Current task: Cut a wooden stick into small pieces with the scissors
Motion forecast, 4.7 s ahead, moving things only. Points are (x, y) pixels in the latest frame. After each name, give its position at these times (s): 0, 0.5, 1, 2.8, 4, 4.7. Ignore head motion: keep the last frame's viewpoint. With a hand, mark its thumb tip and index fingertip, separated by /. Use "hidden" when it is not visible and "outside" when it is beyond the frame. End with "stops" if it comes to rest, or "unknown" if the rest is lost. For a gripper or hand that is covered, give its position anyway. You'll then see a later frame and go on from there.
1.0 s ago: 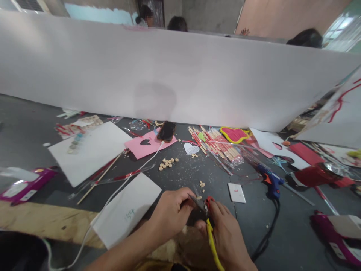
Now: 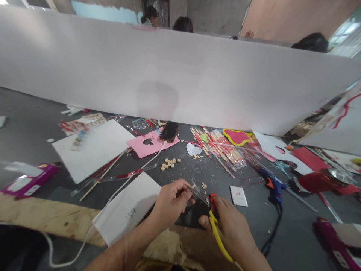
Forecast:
red and yellow scissors: (212, 212) (219, 216) (209, 218) (211, 210) (245, 194) (246, 194)
thin wooden stick: (190, 188) (191, 191) (192, 196) hidden (201, 174) (197, 162)
left hand: (191, 189)/(193, 196) (195, 191)/(195, 195) (196, 198)/(196, 199) (193, 201)/(196, 207) (199, 175)/(203, 175) (208, 154)/(208, 150)
right hand: (203, 214)/(208, 202) (209, 214)/(212, 207) (206, 219)/(208, 206) (200, 208)/(206, 219) (239, 210)/(240, 200) (229, 209)/(225, 204)

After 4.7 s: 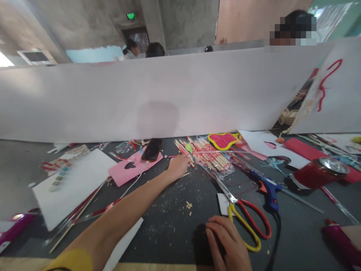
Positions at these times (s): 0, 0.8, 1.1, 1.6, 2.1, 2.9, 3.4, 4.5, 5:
red and yellow scissors: (237, 205) (237, 205) (237, 205) (237, 205) (237, 205) (235, 204) (208, 236) (185, 254) (201, 239)
thin wooden stick: (184, 175) (175, 178) stops
small cut wood piece: hidden hidden hidden hidden hidden (162, 235) (160, 227) (156, 229) hidden
left hand: (192, 166)/(192, 160) (187, 206)/(190, 208) (185, 207)/(187, 209) (184, 207)/(187, 209) (176, 220)/(180, 224) (163, 236)/(162, 232) (159, 227)/(158, 226) (160, 235)/(153, 222) (163, 224)/(163, 222)
right hand: (210, 232)/(206, 227) (212, 233)/(208, 228) (212, 233)/(207, 229) (211, 233)/(208, 228) (211, 237)/(206, 230) (239, 216)/(243, 204) (194, 260)/(209, 211) (188, 266)/(182, 229) (196, 249)/(198, 220)

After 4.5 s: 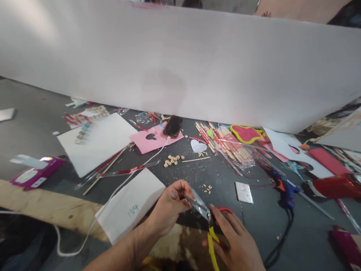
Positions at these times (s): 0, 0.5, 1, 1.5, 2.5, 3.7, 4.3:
red and yellow scissors: (212, 225) (228, 217) (234, 217) (231, 219) (215, 221) (231, 217) (230, 217)
left hand: (196, 206)/(189, 194) (196, 197)/(196, 196) (199, 195)/(204, 196) (211, 195)/(213, 198) (204, 194)/(196, 187) (196, 193)/(202, 195) (207, 189)/(209, 193)
right hand: (211, 234)/(211, 205) (222, 224)/(225, 201) (224, 220)/(230, 202) (225, 224)/(229, 205) (211, 232)/(216, 203) (223, 219)/(229, 202) (224, 221)/(228, 203)

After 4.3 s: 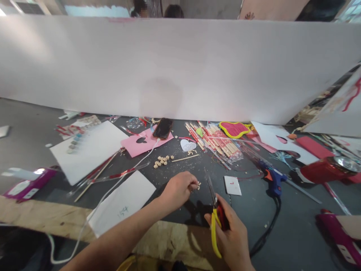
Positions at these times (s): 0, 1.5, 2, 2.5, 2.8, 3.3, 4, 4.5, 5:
red and yellow scissors: (216, 209) (215, 214) (206, 212) (204, 214) (204, 214) (204, 219) (221, 206) (219, 207) (205, 211)
small cut wood piece: hidden (196, 187) (185, 187) (182, 187) (181, 187) (183, 189) hidden hidden hidden
left hand: (194, 184)/(196, 187) (196, 183)/(194, 187) (187, 186)/(186, 185) (184, 187)/(180, 181) (185, 188)/(180, 182) (184, 188)/(178, 182) (191, 185)/(196, 187) (197, 186)/(201, 189) (188, 185)/(183, 182)
right hand: (210, 213)/(215, 196) (207, 224)/(214, 200) (199, 226)/(207, 198) (198, 229)/(204, 200) (198, 230)/(203, 199) (203, 222)/(200, 202) (212, 209)/(218, 194) (211, 210)/(216, 195) (200, 226)/(205, 197)

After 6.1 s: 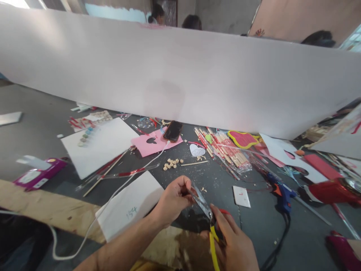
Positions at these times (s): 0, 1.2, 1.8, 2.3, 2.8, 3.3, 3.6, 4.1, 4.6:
red and yellow scissors: (213, 224) (216, 228) (217, 227) (240, 220) (237, 224) (223, 224) (212, 221) (203, 220) (206, 224)
small cut wood piece: (192, 196) (194, 198) (200, 199) hidden hidden hidden hidden hidden hidden
small cut wood piece: hidden hidden hidden hidden (206, 192) (200, 199) (196, 195) (188, 194) (190, 198)
left hand: (198, 200)/(189, 190) (200, 207)/(191, 194) (201, 201)/(189, 193) (193, 192)/(199, 197) (203, 191)/(204, 194) (202, 193)/(197, 194) (199, 195)/(196, 193) (192, 194)/(188, 191) (195, 199)/(188, 192)
right hand: (209, 230)/(211, 205) (207, 233)/(212, 207) (210, 227)/(213, 208) (223, 217)/(226, 204) (219, 222)/(221, 206) (210, 229)/(215, 205) (206, 230)/(210, 203) (201, 227)/(206, 203) (204, 229)/(206, 206)

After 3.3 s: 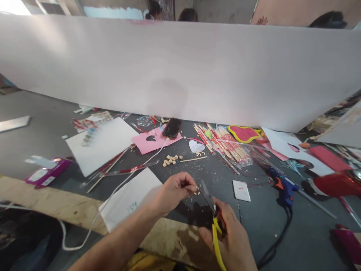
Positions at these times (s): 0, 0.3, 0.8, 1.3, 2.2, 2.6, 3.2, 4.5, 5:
red and yellow scissors: (216, 216) (205, 213) (196, 212) (198, 216) (251, 209) (284, 226) (300, 216) (296, 248) (296, 248)
blue hot glue gun: (284, 184) (284, 184) (284, 184) (284, 184) (284, 184) (284, 184) (284, 184) (283, 185) (275, 188)
small cut wood piece: (197, 193) (192, 189) (184, 188) (186, 192) hidden hidden hidden hidden hidden
left hand: (198, 187)/(194, 188) (194, 189)/(192, 188) (188, 188)/(184, 185) (190, 193)/(184, 186) (191, 186)/(195, 190) (194, 189)/(196, 193) (187, 193)/(190, 198) (194, 200)/(199, 196) (191, 202)/(195, 198)
right hand: (207, 223)/(213, 199) (204, 224)/(208, 197) (199, 221)/(204, 198) (202, 222)/(204, 200) (246, 214)/(258, 200) (280, 232)/(284, 225) (297, 225)/(304, 220) (283, 191)/(294, 188) (276, 195)/(283, 188)

